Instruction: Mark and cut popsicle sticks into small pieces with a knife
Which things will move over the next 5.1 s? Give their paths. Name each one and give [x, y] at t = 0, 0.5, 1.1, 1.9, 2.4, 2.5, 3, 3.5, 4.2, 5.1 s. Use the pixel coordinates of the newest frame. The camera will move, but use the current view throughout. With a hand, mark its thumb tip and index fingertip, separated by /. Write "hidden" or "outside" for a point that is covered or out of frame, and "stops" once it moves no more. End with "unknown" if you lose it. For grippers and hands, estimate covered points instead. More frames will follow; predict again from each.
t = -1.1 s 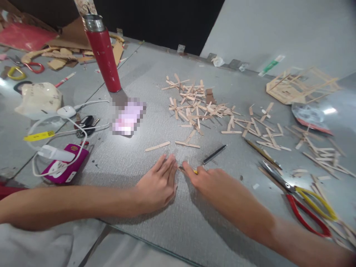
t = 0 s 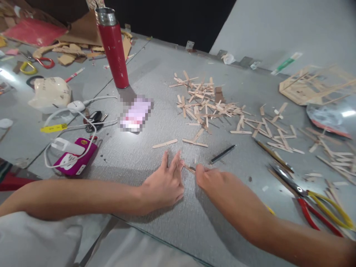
yellow utility knife: [193, 170] [195, 167] [193, 167] [192, 167] [193, 167] [193, 167] [193, 167] [201, 170] [188, 165] [190, 168]
left hand: [183, 190]/[182, 171] [182, 189]/[183, 166] [182, 188]/[183, 166] [180, 186]/[183, 166] [180, 186]/[183, 165] [180, 186]/[183, 165] [180, 186]/[182, 165] stops
right hand: [218, 179]/[204, 181] [214, 174]/[203, 173] [216, 178]/[200, 175] [213, 175]/[202, 175] [210, 174]/[200, 172] [210, 174]/[200, 173] [212, 174]/[199, 173] [214, 174]/[203, 177] [214, 179]/[202, 182] [214, 178]/[202, 183]

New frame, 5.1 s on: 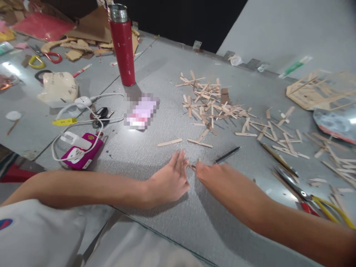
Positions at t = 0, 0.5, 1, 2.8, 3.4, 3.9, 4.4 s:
left hand: [183, 182]/[186, 168] [182, 183]/[186, 163] [182, 182]/[187, 162] [172, 177]/[186, 163] [173, 174]/[186, 162] stops
right hand: [219, 179]/[206, 183] [204, 167]/[205, 176] [212, 171]/[207, 178] unknown

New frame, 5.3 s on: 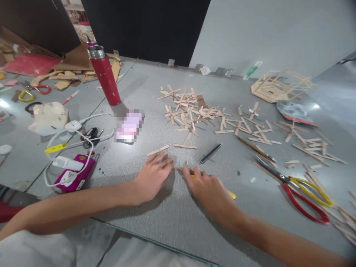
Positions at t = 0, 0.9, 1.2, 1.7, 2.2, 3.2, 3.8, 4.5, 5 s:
yellow utility knife: [207, 182] [210, 174] [209, 174] [211, 173] [287, 160] [288, 167] stops
slim brass-colored craft knife: [256, 149] [256, 149] [256, 149] [256, 149] [256, 149] [200, 170] [187, 171] [187, 171] hidden
wooden popsicle stick: [179, 169] [194, 161] [191, 157] [190, 157] [182, 173] stops
left hand: [167, 170]/[172, 169] [174, 164]/[183, 165] [176, 161]/[177, 160] [177, 160]/[178, 160] [176, 166]/[176, 172] [175, 177]/[175, 164] [174, 176]/[175, 164] [173, 179]/[176, 165] [171, 175]/[174, 165]
right hand: [197, 177]/[190, 176] [207, 172]/[208, 172] [207, 172]/[207, 171] [211, 170]/[210, 169] [277, 155]/[279, 163] [206, 171]/[200, 173] [210, 177]/[186, 169] [205, 174]/[198, 178] [197, 165]/[193, 173]

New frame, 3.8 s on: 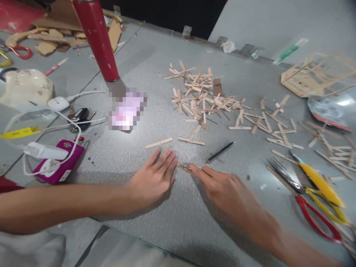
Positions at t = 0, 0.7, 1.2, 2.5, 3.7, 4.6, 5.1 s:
left hand: [174, 175]/[177, 160] [173, 177]/[178, 162] [170, 172]/[175, 162] [169, 185]/[174, 165] [170, 183]/[174, 162] [166, 181]/[173, 166] [169, 182]/[173, 164]
right hand: [216, 181]/[189, 167] [211, 176]/[201, 178] [204, 166]/[197, 174] [205, 170]/[195, 174] [200, 166]/[194, 171] [202, 169]/[194, 175] [205, 170]/[197, 175]

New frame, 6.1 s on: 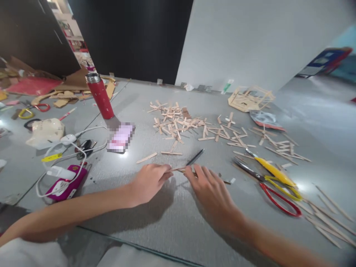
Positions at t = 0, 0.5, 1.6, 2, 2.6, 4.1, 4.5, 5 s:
slim brass-colored craft knife: [205, 177] [196, 178] [198, 188] [202, 186] [199, 185] [202, 182] stops
wooden popsicle stick: [177, 168] [188, 169] [190, 175] [189, 177] [188, 173] stops
left hand: [170, 174]/[170, 173] [178, 176]/[182, 170] [178, 180]/[180, 173] [178, 183]/[179, 176] [178, 183]/[179, 175] [180, 171]/[175, 184] [180, 175]/[172, 184] [180, 179]/[174, 189]
right hand: [200, 178]/[189, 172] [198, 178]/[193, 174] [192, 183]/[189, 192] [187, 185]/[187, 195] [185, 181]/[193, 197] [192, 176]/[196, 189] [192, 175]/[196, 191] [194, 178]/[201, 191]

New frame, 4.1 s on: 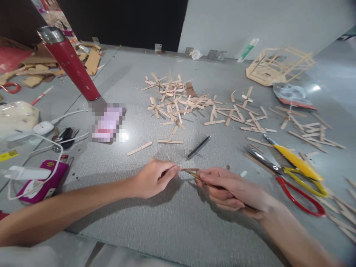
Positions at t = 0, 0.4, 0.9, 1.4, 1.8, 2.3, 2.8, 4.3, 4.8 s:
slim brass-colored craft knife: [206, 182] [207, 177] [209, 179] [208, 178] [206, 177] [228, 168] [214, 163] [187, 176] [185, 177]
wooden popsicle stick: [187, 170] [186, 167] [188, 169] [181, 167] [181, 161] [180, 156] [183, 162] [180, 174] [179, 174]
left hand: [178, 167]/[171, 181] [178, 171]/[167, 183] [177, 176]/[170, 188] [175, 175]/[169, 185] [174, 172]/[168, 182] [171, 160]/[169, 173] [172, 160]/[165, 177] [173, 170]/[164, 182] [173, 170]/[163, 181]
right hand: [194, 175]/[197, 189] [194, 174]/[197, 190] [196, 178]/[204, 190] [192, 179]/[201, 189] [191, 174]/[197, 187] [215, 161]/[218, 175] [214, 164]/[204, 159] [207, 183]/[188, 173] [208, 184]/[188, 174]

